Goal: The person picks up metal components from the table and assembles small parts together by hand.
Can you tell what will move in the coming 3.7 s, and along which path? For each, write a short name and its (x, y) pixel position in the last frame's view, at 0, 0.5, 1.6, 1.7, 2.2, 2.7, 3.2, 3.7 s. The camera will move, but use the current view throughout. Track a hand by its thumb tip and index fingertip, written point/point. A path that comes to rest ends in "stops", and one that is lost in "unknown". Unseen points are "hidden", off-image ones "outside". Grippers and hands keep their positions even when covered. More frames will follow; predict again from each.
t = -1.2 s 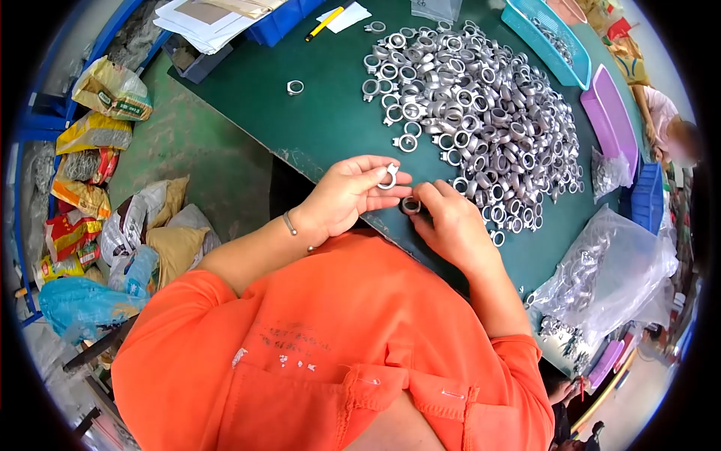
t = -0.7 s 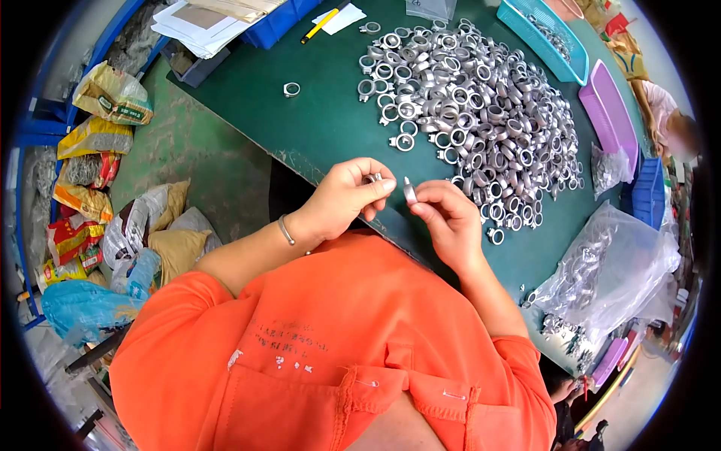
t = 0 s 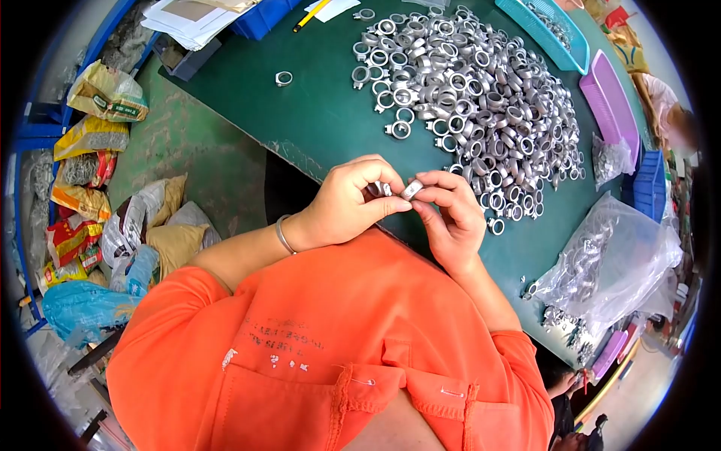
silver metal ring clamp: (381, 189) (372, 185) (365, 172) (368, 173) (373, 186) (365, 176) (367, 182) (368, 185)
silver metal ring clamp: (412, 189) (403, 192) (407, 171) (406, 171) (412, 183) (408, 183) (407, 187) (407, 190)
left hand: (403, 205)/(398, 194) (391, 191)/(398, 181) (390, 170)/(396, 174) (398, 176)/(400, 181) (401, 191)/(401, 185) (394, 178)/(397, 178) (397, 187)/(402, 182) (399, 191)/(403, 184)
right hand: (414, 202)/(418, 193) (415, 208)/(418, 207) (411, 181)/(410, 177) (412, 182)/(410, 177) (422, 177)/(407, 165) (420, 187)/(422, 170) (418, 187)/(412, 181) (419, 188)/(410, 183)

